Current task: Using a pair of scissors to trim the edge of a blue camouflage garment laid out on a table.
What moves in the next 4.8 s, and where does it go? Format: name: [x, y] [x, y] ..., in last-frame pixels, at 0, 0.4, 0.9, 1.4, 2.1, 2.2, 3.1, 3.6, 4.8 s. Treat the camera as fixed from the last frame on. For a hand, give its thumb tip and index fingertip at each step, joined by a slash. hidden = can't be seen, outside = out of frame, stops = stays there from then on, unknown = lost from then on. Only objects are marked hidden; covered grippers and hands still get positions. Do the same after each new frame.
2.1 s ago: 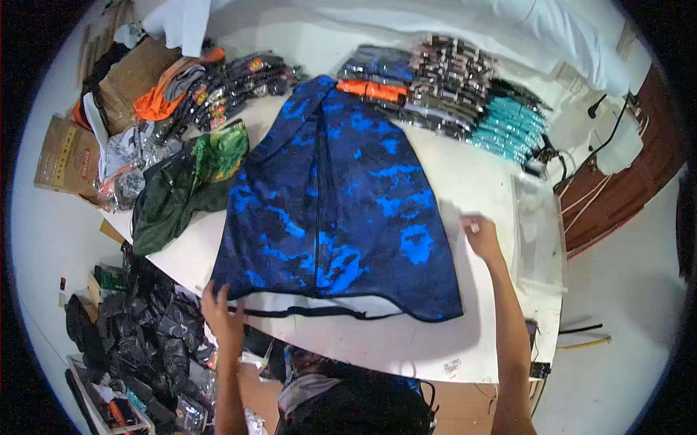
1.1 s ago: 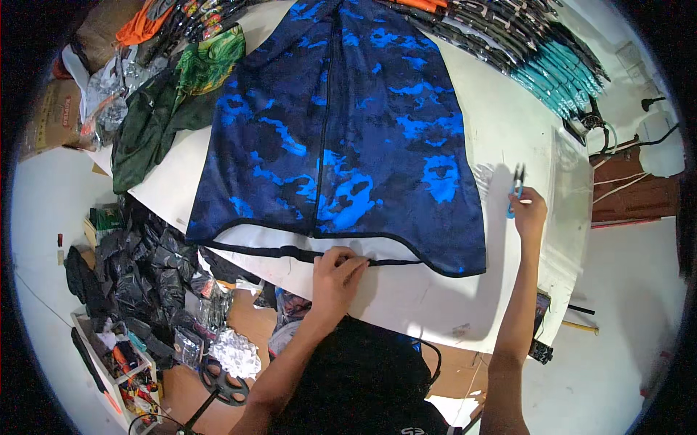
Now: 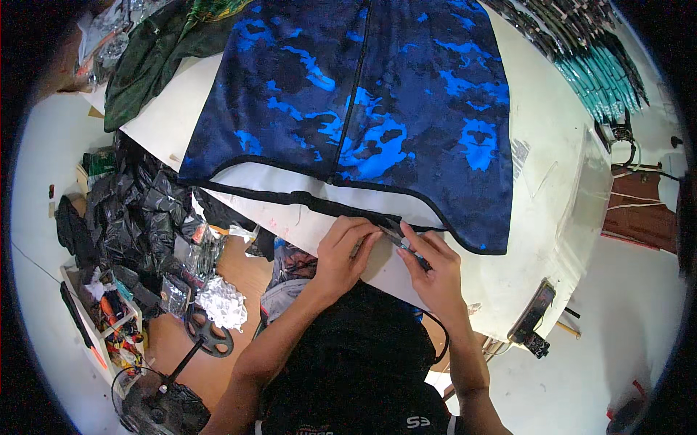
blue-handled thread snips: [405, 244] [401, 239] [431, 235] [417, 241] [405, 238] [405, 238] [400, 241] [426, 232] [396, 222]
left hand: [376, 235]/[373, 227] [377, 238]/[374, 229] [366, 214]/[368, 204] [363, 227]/[366, 219] [370, 247]/[373, 238] [370, 248]/[373, 238] [376, 253]/[376, 243] [383, 274]/[377, 276] [318, 211]/[317, 201]
right hand: [402, 252]/[403, 224] [402, 249]/[401, 224] [428, 247]/[435, 219] [416, 252]/[421, 224] [403, 247]/[404, 219] [402, 248]/[404, 221] [403, 253]/[402, 231] [419, 238]/[429, 214] [387, 228]/[394, 199]

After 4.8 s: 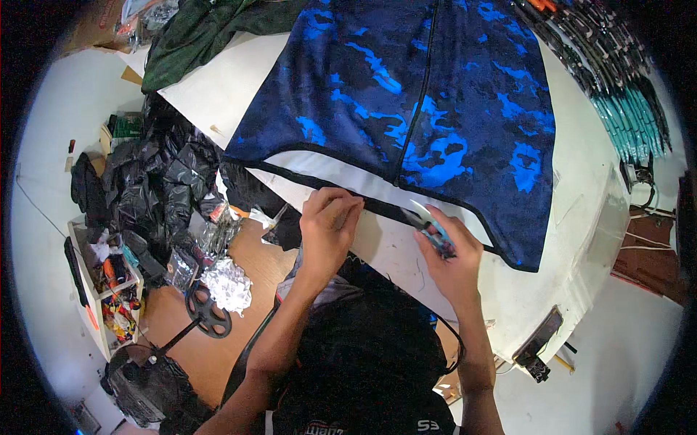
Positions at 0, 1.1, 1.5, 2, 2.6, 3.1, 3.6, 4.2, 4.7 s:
blue camouflage jacket: [414, 109] [409, 102] [408, 100] [411, 98] [413, 97] [411, 92] [412, 93] [413, 99] [405, 102]
blue-handled thread snips: [431, 228] [389, 216] [401, 213] [399, 211] [396, 163] [399, 161] [399, 166] [406, 165] [402, 206]
left hand: [356, 206]/[357, 196] [356, 221]/[351, 214] [364, 230]/[355, 222] [347, 217]/[345, 209] [345, 215]/[342, 210] [348, 202]/[352, 200] [331, 202]/[337, 208] [323, 211]/[334, 218] [322, 210]/[335, 217]
right hand: [422, 233]/[433, 206] [386, 224]/[383, 197] [396, 217]/[391, 193] [390, 221]/[395, 190] [384, 173]/[384, 158] [386, 177]/[387, 161] [385, 180]/[386, 162] [391, 181]/[394, 164] [410, 219]/[402, 195]

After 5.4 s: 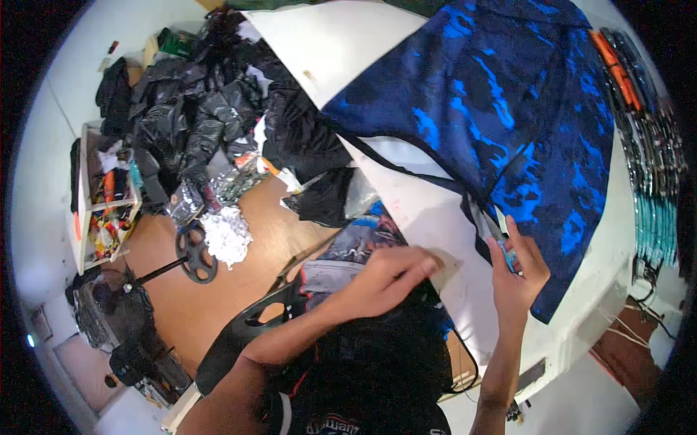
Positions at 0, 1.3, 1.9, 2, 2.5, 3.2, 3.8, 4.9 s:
blue camouflage jacket: [506, 136] [516, 130] [521, 129] [511, 131] [531, 134] [530, 126] [524, 134] [522, 134]
blue-handled thread snips: [501, 241] [476, 249] [485, 276] [466, 284] [476, 294] [521, 199] [498, 210] [529, 222]
left hand: [428, 273]/[428, 269] [330, 124]/[322, 114] [326, 166]/[319, 147] [330, 188]/[328, 169] [448, 214]/[466, 202] [494, 177]/[495, 177] [500, 167]/[505, 154] [498, 172]/[505, 158]
right hand: [492, 245]/[507, 220] [480, 250]/[483, 235] [481, 271]/[485, 258] [467, 285]/[471, 272] [475, 296]/[484, 280] [501, 195]/[513, 181] [513, 209]/[475, 212] [536, 217]/[519, 205]

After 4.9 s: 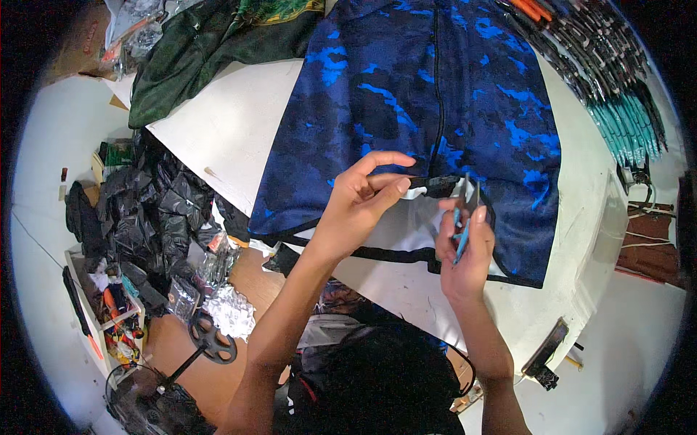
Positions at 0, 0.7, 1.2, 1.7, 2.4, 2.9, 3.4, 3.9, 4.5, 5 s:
blue camouflage jacket: [427, 125] [429, 122] [433, 125] [428, 133] [434, 130] [430, 129] [436, 128] [442, 121] [434, 136] [432, 176]
blue-handled thread snips: [463, 217] [531, 199] [498, 200] [497, 193] [510, 195] [529, 216] [530, 294] [549, 273] [495, 286] [492, 273]
left hand: [406, 184]/[410, 164] [392, 186]/[398, 168] [395, 177]/[400, 159] [379, 161]/[383, 158] [378, 165]/[384, 162] [370, 165]/[376, 162] [372, 225]/[375, 193] [376, 151]/[371, 135] [450, 270]/[453, 261] [468, 252]/[465, 245]
right hand: [468, 209]/[446, 205] [515, 186]/[504, 192] [458, 203]/[476, 186] [477, 208]/[474, 197] [484, 198]/[481, 195] [524, 214]/[514, 217] [512, 292]/[523, 285] [538, 274]/[538, 272] [488, 290]/[492, 281] [486, 280]/[494, 260]

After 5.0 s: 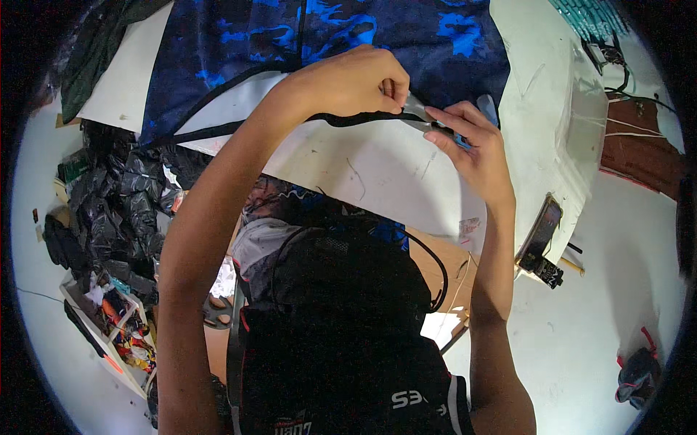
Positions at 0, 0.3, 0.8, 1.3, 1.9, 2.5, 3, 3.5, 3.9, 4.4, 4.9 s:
blue camouflage jacket: [321, 33] [322, 29] [322, 23] [321, 23] [320, 29] [316, 58] [318, 45] [312, 44] [314, 44] [312, 45] [304, 35]
blue-handled thread snips: [436, 127] [437, 124] [433, 120] [440, 120] [445, 199] [440, 172] [429, 153] [416, 154] [413, 155] [410, 155] [404, 153]
left hand: [395, 106]/[390, 101] [400, 112]/[394, 104] [400, 108]/[399, 100] [398, 100]/[397, 93] [300, 153]/[310, 114] [388, 144]/[384, 137] [396, 138]/[391, 134] [399, 140]/[393, 137] [398, 140]/[392, 137] [399, 137]/[394, 136] [404, 136]/[402, 133]
right hand: [429, 137]/[433, 111] [432, 134]/[434, 110] [423, 128]/[424, 106] [429, 136]/[435, 111] [439, 201]/[439, 176] [430, 181]/[436, 152] [422, 160]/[419, 138] [410, 160]/[409, 140] [409, 162]/[407, 144] [406, 160]/[404, 144] [399, 159]/[394, 141]

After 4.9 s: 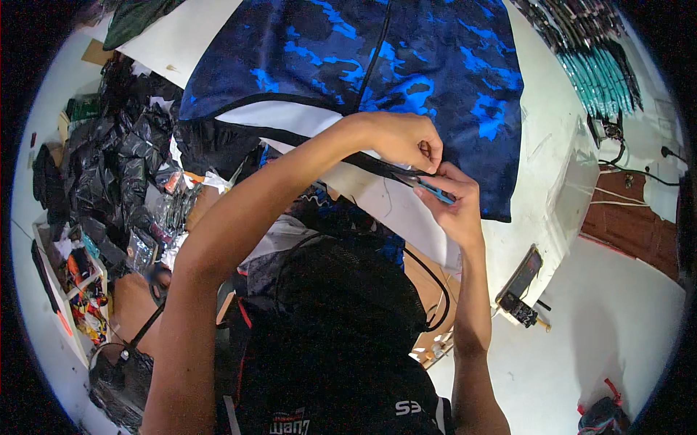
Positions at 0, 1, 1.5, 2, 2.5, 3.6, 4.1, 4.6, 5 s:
blue camouflage jacket: [370, 60] [370, 64] [374, 63] [374, 69] [380, 71] [373, 81] [372, 83] [373, 77] [373, 77]
blue-handled thread snips: [425, 186] [430, 199] [428, 209] [468, 211] [451, 218] [429, 201] [424, 199] [463, 198] [479, 189]
left hand: [429, 172]/[426, 169] [419, 178]/[417, 176] [378, 205]/[376, 191] [399, 192]/[407, 177] [402, 192]/[407, 182] [392, 203]/[398, 193] [391, 204]/[398, 192] [382, 234]/[386, 214] [310, 197]/[306, 174]
right hand: [420, 190]/[420, 174] [424, 205]/[429, 183] [423, 214]/[427, 190] [457, 215]/[465, 193] [444, 222]/[453, 199] [433, 212]/[434, 190] [431, 210]/[432, 194] [456, 202]/[467, 181] [472, 194]/[475, 182]

